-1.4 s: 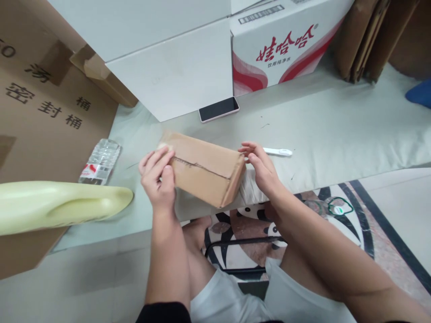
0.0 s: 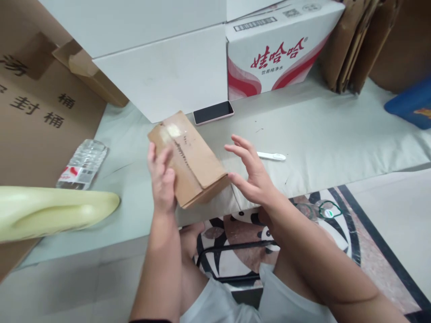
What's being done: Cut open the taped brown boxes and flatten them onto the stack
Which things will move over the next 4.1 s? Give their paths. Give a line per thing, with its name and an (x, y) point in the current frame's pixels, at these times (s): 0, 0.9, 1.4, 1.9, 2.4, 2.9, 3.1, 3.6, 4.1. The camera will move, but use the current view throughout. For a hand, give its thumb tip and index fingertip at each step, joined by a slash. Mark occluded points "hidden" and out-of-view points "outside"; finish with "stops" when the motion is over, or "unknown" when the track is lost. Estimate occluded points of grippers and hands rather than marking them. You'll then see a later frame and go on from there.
white utility knife: (271, 156) (259, 139) (285, 138) (242, 161) (246, 163) (242, 164) (245, 164) (252, 166) (257, 170)
right hand: (226, 175)/(220, 150) (257, 126)/(255, 120) (277, 119)/(243, 128) (214, 155)/(216, 148) (217, 156)/(218, 150) (217, 161)/(214, 151) (219, 161)/(216, 153) (227, 163)/(220, 157) (227, 168)/(222, 168)

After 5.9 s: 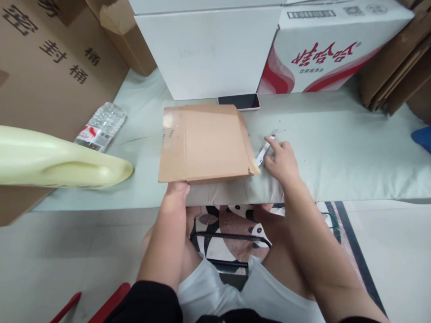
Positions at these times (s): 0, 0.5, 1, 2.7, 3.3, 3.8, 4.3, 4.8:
small taped brown cardboard box: hidden (213, 147) (226, 139) hidden outside outside outside (414, 51)
right hand: (267, 155)/(262, 141) (240, 181)/(240, 155) (252, 155)/(267, 148) (269, 146)/(264, 142) (342, 155)/(337, 160) unknown

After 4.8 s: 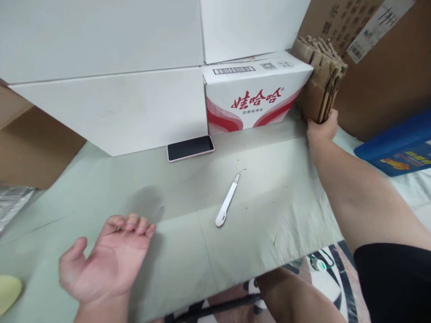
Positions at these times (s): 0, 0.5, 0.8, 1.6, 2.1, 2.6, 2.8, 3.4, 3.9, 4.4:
small taped brown cardboard box: (330, 92) (332, 88) (333, 92) (346, 120) stops
small taped brown cardboard box: (37, 144) (37, 144) (37, 144) (37, 144) (43, 136) (70, 135) (80, 133) (91, 148) (181, 254) (183, 218)
left hand: (88, 232)/(116, 230) (80, 237)/(107, 235) (71, 237)/(105, 234) outside outside outside outside outside outside (12, 275)/(46, 253)
right hand: (307, 124)/(323, 112) (303, 124)/(317, 108) (298, 131)/(318, 113) (174, 203)/(155, 190) outside outside (20, 175)/(7, 146) outside outside (192, 272)/(214, 234)

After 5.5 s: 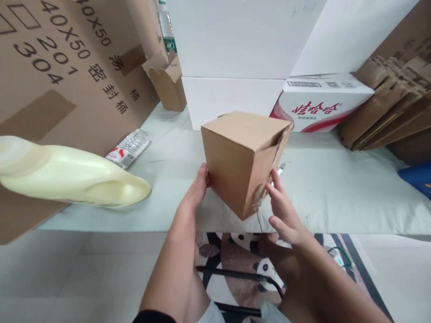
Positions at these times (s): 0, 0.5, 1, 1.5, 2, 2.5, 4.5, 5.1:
white utility knife: (280, 170) (280, 170) (278, 178) (333, 183) (303, 219) (304, 225) hidden hidden
small taped brown cardboard box: (244, 161) (253, 175) (250, 182) (250, 183) (251, 182) (250, 183) (260, 166) (264, 167)
left hand: (204, 159)/(221, 167) (217, 165)/(212, 157) (224, 174)/(232, 168) (226, 174)/(232, 168) (225, 174)/(233, 167) (225, 174)/(233, 168) (220, 180)/(223, 166) (214, 175)/(219, 165)
right hand: (267, 219)/(266, 186) (267, 201)/(259, 189) (267, 183)/(268, 181) (300, 177)/(302, 167) (275, 204)/(276, 209) (274, 209)/(277, 218) (261, 186)/(268, 174) (294, 172)/(285, 177)

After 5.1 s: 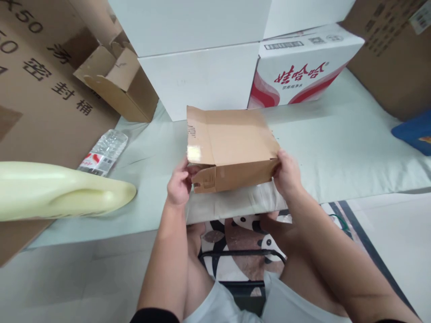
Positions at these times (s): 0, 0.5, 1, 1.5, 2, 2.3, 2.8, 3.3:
small taped brown cardboard box: (232, 150) (219, 167) (199, 137) outside (376, 52) (361, 47) (343, 84) (343, 84)
small taped brown cardboard box: (120, 83) (120, 83) (120, 83) (120, 83) (120, 83) (120, 83) (120, 83) (101, 88)
right hand: (279, 150)/(271, 156) (278, 153)/(267, 149) (270, 158)/(259, 159) (365, 133)/(362, 141) (361, 83)/(360, 86) (344, 81)/(355, 73) (216, 122)/(210, 118) (119, 109)/(117, 107)

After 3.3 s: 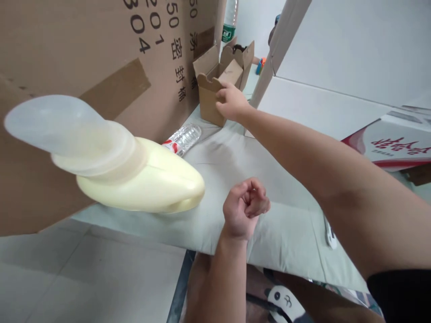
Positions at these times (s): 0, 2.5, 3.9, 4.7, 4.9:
white utility knife: (330, 233) hidden (343, 218) outside outside
small taped brown cardboard box: (222, 83) (395, 205) (369, 227) (379, 230) (383, 230)
left hand: (249, 180)/(259, 201) (318, 211)/(296, 194) (343, 225)/(326, 204) (357, 230)/(335, 206) (357, 231)/(338, 207)
right hand: (219, 105)/(214, 101) (400, 294)/outside (336, 229)/(334, 229) outside outside

